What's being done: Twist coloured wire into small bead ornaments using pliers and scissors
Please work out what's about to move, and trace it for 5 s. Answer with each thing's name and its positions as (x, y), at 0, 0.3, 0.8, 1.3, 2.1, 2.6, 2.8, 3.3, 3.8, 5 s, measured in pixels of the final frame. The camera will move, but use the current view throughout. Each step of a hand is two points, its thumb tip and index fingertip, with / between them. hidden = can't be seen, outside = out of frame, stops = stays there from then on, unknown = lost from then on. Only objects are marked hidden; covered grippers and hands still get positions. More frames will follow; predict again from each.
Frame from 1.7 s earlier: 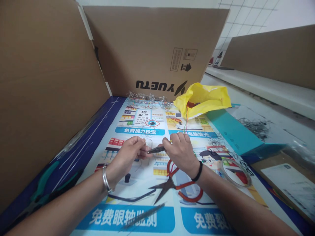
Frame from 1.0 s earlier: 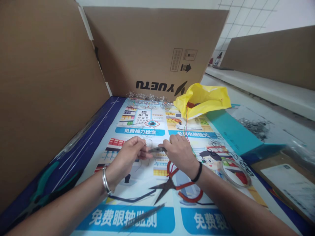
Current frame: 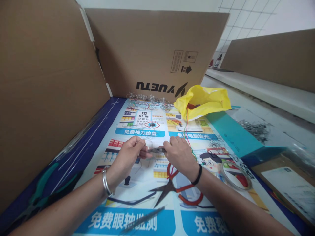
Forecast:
small dark-jawed pliers: (159, 150) (159, 151) (160, 151) (160, 150) (155, 158) (155, 158) (154, 158) (155, 158) (155, 157) (157, 155)
left hand: (146, 142)/(145, 147) (148, 141)/(145, 146) (148, 142)/(148, 148) (145, 146)/(143, 150) (150, 149)/(146, 155) (149, 150)/(145, 156) (149, 150)/(146, 155) (150, 150)/(147, 155) (148, 146)/(146, 153) (127, 138)/(125, 142)
right hand: (165, 147)/(167, 148) (166, 151)/(166, 150) (167, 152)/(167, 151) (164, 148)/(166, 145) (161, 150)/(162, 148) (162, 149)/(161, 147) (161, 149)/(161, 147) (162, 149)/(164, 151) (162, 154)/(163, 156) (162, 156)/(162, 155)

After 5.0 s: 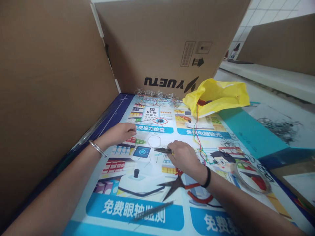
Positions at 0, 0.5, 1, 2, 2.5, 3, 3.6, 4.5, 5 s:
small dark-jawed pliers: (165, 151) (165, 151) (164, 151) (174, 141) (172, 142) (170, 146) stops
thin silver wire loop: (154, 142) (154, 141) (154, 142) (162, 147) (159, 144) (157, 142) stops
left hand: (136, 133)/(134, 137) (133, 137)/(134, 138) (145, 152)/(145, 156) (160, 144)/(161, 146) (163, 144)/(160, 149) (156, 136)/(152, 141) (156, 137)/(154, 141) (156, 137)/(154, 142) (154, 134)/(153, 140)
right hand: (170, 152)/(170, 151) (170, 153)/(170, 151) (170, 153)/(170, 151) (165, 148)/(167, 153) (163, 149)/(165, 154) (174, 142)/(174, 137) (176, 141)/(175, 137) (173, 142)/(177, 144) (174, 147)/(175, 147)

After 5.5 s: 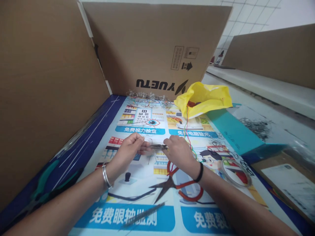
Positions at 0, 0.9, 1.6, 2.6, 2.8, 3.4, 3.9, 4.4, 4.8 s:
small dark-jawed pliers: (160, 147) (155, 152) stops
left hand: (146, 137)/(143, 143) (150, 143)/(148, 146) (151, 143)/(147, 146) (151, 143)/(148, 146) (151, 143)/(148, 146) (151, 142)/(147, 148) (148, 140)/(146, 145) (149, 141)/(145, 147) (151, 142)/(147, 147)
right hand: (165, 148)/(166, 145) (162, 145)/(160, 140) (162, 145)/(160, 141) (162, 145)/(160, 142) (162, 145)/(161, 143) (161, 146)/(163, 148) (165, 148)/(165, 151) (163, 145)/(162, 142) (162, 146)/(162, 144)

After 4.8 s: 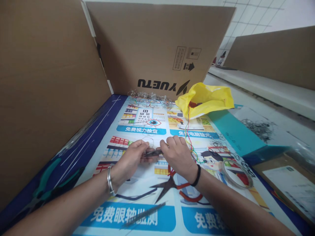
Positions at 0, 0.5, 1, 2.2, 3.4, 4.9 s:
small dark-jawed pliers: (157, 152) (156, 153) (156, 153) (156, 153) (163, 146) (163, 143)
left hand: (153, 142)/(149, 147) (153, 142)/(149, 148) (153, 142)/(148, 148) (152, 141)/(148, 147) (153, 148)/(149, 154) (139, 135)/(135, 141)
right hand: (163, 146)/(163, 144) (163, 146)/(162, 143) (164, 146)/(162, 143) (163, 154)/(163, 153) (157, 150)/(158, 155) (173, 143)/(171, 143)

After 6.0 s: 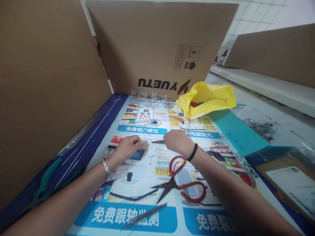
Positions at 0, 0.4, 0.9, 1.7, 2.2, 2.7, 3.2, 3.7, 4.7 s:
small dark-jawed pliers: (161, 142) (160, 140) (157, 143) (154, 147) (155, 146) (154, 146) stops
left hand: (143, 143)/(142, 147) (144, 142)/(142, 146) (144, 139)/(144, 143) (143, 138)/(142, 143) (144, 138)/(142, 144) (141, 136)/(141, 141) (142, 136)/(142, 138) (143, 137)/(143, 139) (145, 139)/(143, 142)
right hand: (170, 140)/(169, 142) (170, 140)/(170, 143) (167, 142)/(167, 145) (163, 145)/(163, 148) (164, 145)/(164, 148) (162, 146)/(162, 147) (153, 147)/(158, 143) (152, 150)/(157, 147) (154, 149)/(159, 147)

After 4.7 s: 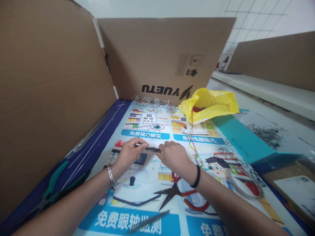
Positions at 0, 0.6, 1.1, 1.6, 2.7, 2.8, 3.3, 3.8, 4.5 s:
thin silver wire loop: (149, 148) (150, 154) (152, 154) (151, 153) (150, 148) (150, 148) (150, 149) (150, 152) (150, 153)
left hand: (148, 144)/(146, 147) (150, 145)/(149, 150) (150, 148)/(151, 155) (151, 147)/(149, 152) (146, 147)/(149, 149) (146, 148)/(149, 150) (146, 150)/(147, 154) (148, 151)/(146, 155) (149, 153)/(145, 156)

